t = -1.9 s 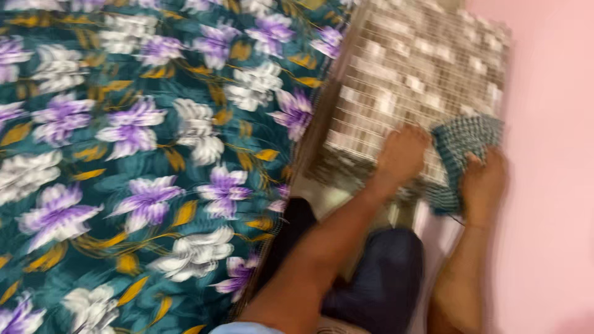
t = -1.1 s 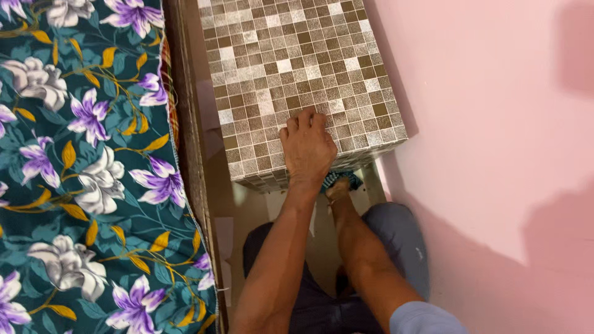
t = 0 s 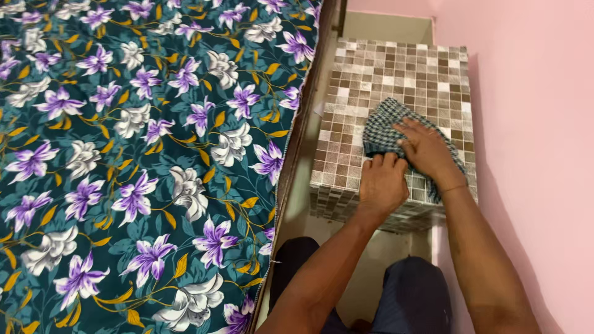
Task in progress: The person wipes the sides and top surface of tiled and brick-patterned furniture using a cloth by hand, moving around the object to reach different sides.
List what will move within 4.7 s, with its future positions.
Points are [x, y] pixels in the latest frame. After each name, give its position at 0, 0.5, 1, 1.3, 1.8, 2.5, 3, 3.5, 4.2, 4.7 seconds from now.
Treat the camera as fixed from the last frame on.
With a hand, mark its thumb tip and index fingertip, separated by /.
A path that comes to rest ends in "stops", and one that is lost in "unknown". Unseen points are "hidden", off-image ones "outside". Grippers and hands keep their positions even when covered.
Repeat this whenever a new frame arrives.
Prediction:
teal and white checked cloth: [401, 137] [412, 103] [349, 205] outside hidden hidden hidden hidden hidden hidden
left hand: [399, 178]/[400, 169] [401, 179]/[402, 167] [371, 223]/[365, 217] outside unknown
right hand: [402, 142]/[396, 125] [414, 104]/[412, 92] [357, 188]/[349, 171] outside outside unknown

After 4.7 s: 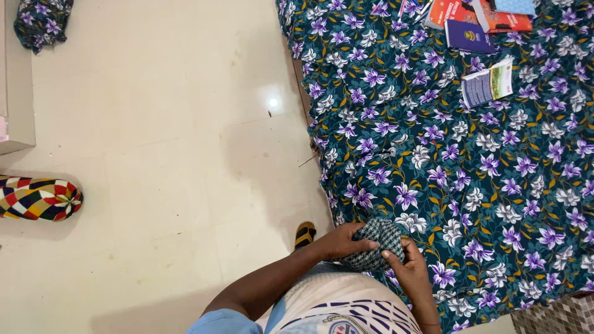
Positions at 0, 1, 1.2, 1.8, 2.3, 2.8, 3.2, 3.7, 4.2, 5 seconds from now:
teal and white checked cloth: [377, 244] [221, 142] [200, 126] [173, 42] outside outside outside outside outside outside
left hand: [375, 246]/[378, 240] [225, 147]/[229, 149] [202, 129]/[209, 132] [174, 45]/[180, 49] outside outside outside outside outside outside
right hand: [384, 254]/[389, 245] [225, 145]/[232, 137] [202, 125]/[207, 116] [174, 30]/[181, 30] outside outside outside outside outside outside

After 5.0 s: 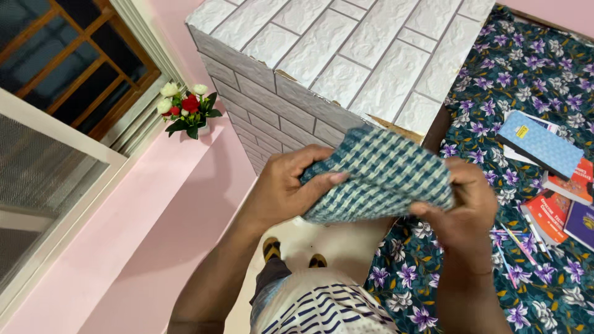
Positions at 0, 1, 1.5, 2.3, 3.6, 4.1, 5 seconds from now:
teal and white checked cloth: [381, 178] [347, 61] [326, 65] [301, 36] [323, 64] [254, 25] [246, 21]
left hand: [342, 176]/[341, 158] [358, 65]/[372, 43] [326, 67]/[342, 46] [298, 43]/[308, 22] [322, 74]/[339, 53] [251, 31]/[263, 13] [242, 13]/outside
right hand: [412, 205]/[438, 174] [366, 66]/[379, 39] [330, 81]/[349, 50] [298, 55]/[314, 25] [320, 86]/[347, 57] [251, 50]/[268, 18] [236, 39]/[255, 10]

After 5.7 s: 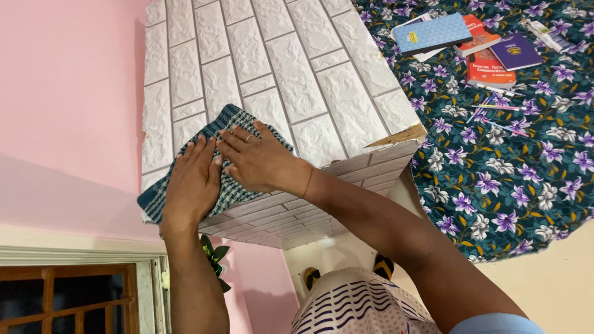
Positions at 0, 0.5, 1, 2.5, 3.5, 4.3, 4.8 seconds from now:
teal and white checked cloth: [218, 165] [229, 171] [236, 172] [344, 177] [331, 213] [339, 198] [313, 211]
left hand: [218, 160]/[213, 141] [230, 163]/[226, 141] [241, 178]/[234, 158] [358, 190]/[356, 173] [331, 217]/[337, 205] [338, 210]/[348, 198] [315, 222]/[319, 208]
right hand: [230, 171]/[220, 142] [244, 177]/[234, 147] [255, 188]/[245, 159] [352, 195]/[355, 166] [349, 226]/[347, 211] [346, 209]/[347, 189] [319, 222]/[321, 214]

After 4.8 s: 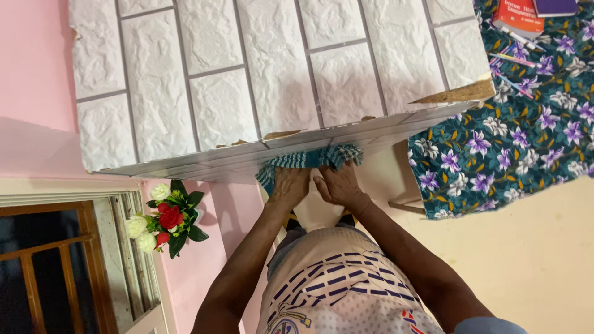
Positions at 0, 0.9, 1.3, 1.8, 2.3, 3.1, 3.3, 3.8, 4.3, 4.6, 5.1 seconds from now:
teal and white checked cloth: [308, 161] [188, 165] [262, 164] [333, 145] [357, 145] [288, 161] [261, 151] [230, 162] [235, 164] [260, 172] [242, 163]
left hand: [308, 173]/[314, 159] [215, 158]/[213, 153] [275, 171]/[264, 160] [347, 165]/[352, 145] [371, 159]/[381, 145] [292, 164]/[290, 151] [269, 161]/[260, 144] [249, 171]/[235, 164] [253, 165]/[225, 156] [273, 170]/[253, 161] [249, 161]/[229, 157]
right hand: [315, 177]/[317, 166] [184, 211]/[167, 183] [272, 190]/[280, 182] [352, 175]/[351, 140] [381, 167]/[373, 143] [294, 189]/[294, 162] [262, 190]/[261, 154] [224, 202]/[221, 172] [238, 196]/[236, 175] [259, 198]/[255, 177] [245, 196]/[238, 176]

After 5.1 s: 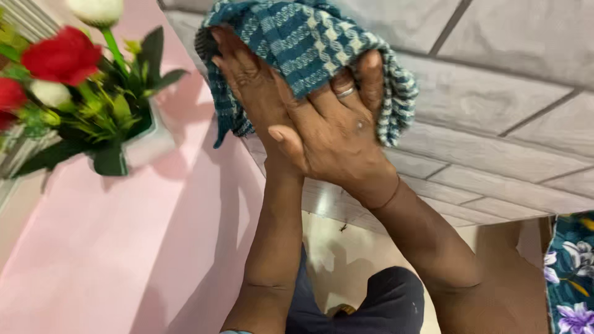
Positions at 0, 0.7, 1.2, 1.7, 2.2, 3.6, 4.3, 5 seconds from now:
teal and white checked cloth: [302, 60] [326, 129] [357, 190] [429, 175] outside [462, 200] [374, 187] [303, 193]
left hand: [312, 88]/[279, 54] [325, 124]/[302, 93] [363, 196]/[357, 177] [434, 190]/[438, 162] outside [469, 223]/[490, 202] [375, 191]/[371, 175] [299, 197]/[281, 182]
right hand: [273, 125]/[280, 71] [319, 166]/[323, 131] [355, 207]/[361, 189] [430, 197]/[448, 165] outside [472, 230]/[504, 204] [375, 217]/[380, 191] [313, 215]/[298, 204]

